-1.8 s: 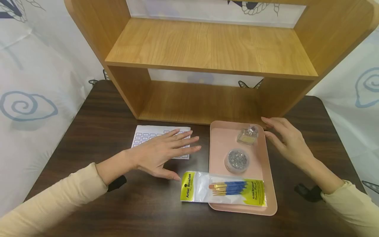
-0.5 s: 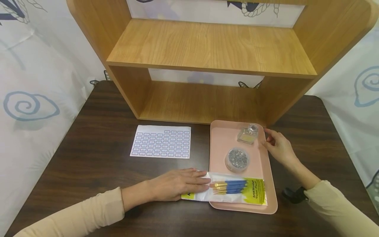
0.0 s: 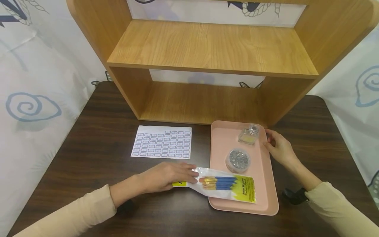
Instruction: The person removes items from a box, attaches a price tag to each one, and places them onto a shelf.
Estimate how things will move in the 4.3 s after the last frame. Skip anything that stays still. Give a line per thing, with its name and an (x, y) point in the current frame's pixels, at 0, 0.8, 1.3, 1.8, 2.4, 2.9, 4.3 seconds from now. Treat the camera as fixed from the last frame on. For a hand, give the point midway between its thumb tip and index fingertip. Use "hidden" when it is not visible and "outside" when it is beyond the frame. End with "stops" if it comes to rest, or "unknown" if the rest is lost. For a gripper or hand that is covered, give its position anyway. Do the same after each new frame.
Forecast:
pack of artist paintbrushes: (216, 183) (183, 171) (170, 170) (164, 173) stops
left hand: (184, 181) (150, 166) (137, 165) (135, 168) (136, 171) (141, 175) (134, 134)

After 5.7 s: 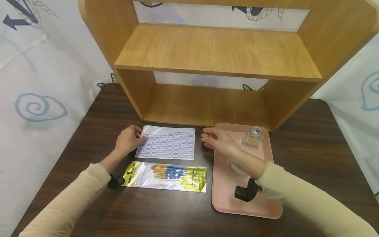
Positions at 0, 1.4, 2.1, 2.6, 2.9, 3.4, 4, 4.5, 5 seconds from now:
white sheet of blue-bordered labels: (166, 142) (165, 143) (167, 138) (169, 139) (173, 143) (175, 145) (176, 146) stops
small blue-bordered price sticker: (171, 134) (170, 134) (172, 127) (175, 128) (180, 132) (183, 133) (185, 134) stops
left hand: (139, 136) (139, 137) (139, 131) (141, 130) (146, 131) (148, 131) (150, 131) stops
right hand: (200, 134) (186, 135) (191, 134) (198, 118) (188, 123) (179, 132) (179, 133) stops

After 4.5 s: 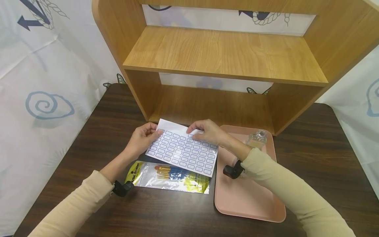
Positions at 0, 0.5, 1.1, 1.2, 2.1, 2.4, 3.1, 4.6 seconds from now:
right hand: (185, 136) (186, 135) (187, 136) (187, 136) (189, 137) (189, 137) (190, 138) (192, 140)

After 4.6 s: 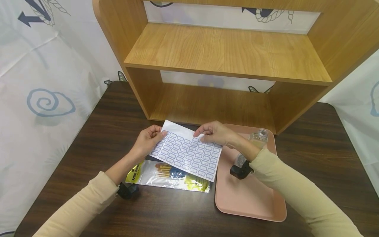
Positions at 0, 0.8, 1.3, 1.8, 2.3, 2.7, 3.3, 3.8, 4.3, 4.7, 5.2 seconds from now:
white sheet of blue-bordered labels: (187, 150) (187, 151) (187, 152) (188, 152) (188, 152) (188, 152) (185, 141) (186, 136) stops
small blue-bordered price sticker: (196, 140) (196, 140) (196, 142) (197, 142) (197, 143) (197, 141) (193, 130) (192, 125) stops
right hand: (193, 139) (193, 139) (193, 141) (194, 141) (193, 142) (194, 140) (197, 123) (195, 127) stops

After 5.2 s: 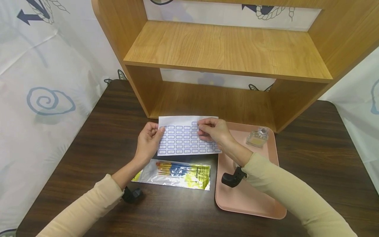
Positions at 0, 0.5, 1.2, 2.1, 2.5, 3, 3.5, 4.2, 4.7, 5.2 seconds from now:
white sheet of blue-bordered labels: (189, 136) (190, 136) (189, 136) (190, 136) (190, 136) (186, 136) (182, 140) stops
small blue-bordered price sticker: (195, 124) (195, 124) (195, 124) (197, 124) (197, 125) (198, 126) (201, 128) (202, 134) (200, 142) (200, 146)
left hand: (158, 129) (158, 129) (159, 130) (161, 129) (161, 130) (156, 129) (156, 131) (165, 130) (190, 141) (192, 147)
right hand: (194, 125) (195, 125) (194, 125) (193, 126) (193, 126) (195, 128) (198, 130) (199, 135) (198, 144) (198, 148)

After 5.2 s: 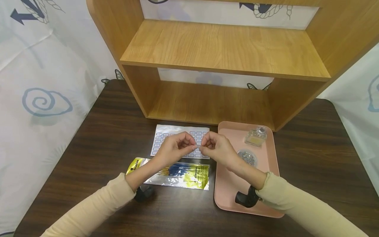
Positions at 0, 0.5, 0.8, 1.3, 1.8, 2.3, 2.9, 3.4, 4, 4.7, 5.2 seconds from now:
small blue-bordered price sticker: (198, 146) (199, 149) (198, 149) (197, 150) (197, 151) (197, 150) (196, 152) (195, 152) (192, 158) (188, 167) (188, 171)
left hand: (191, 147) (190, 148) (189, 150) (189, 150) (189, 151) (189, 151) (189, 152) (188, 152) (184, 156) (179, 168) (179, 170)
right hand: (197, 148) (197, 150) (196, 150) (195, 151) (195, 151) (196, 152) (195, 152) (194, 151) (191, 157) (188, 167) (187, 171)

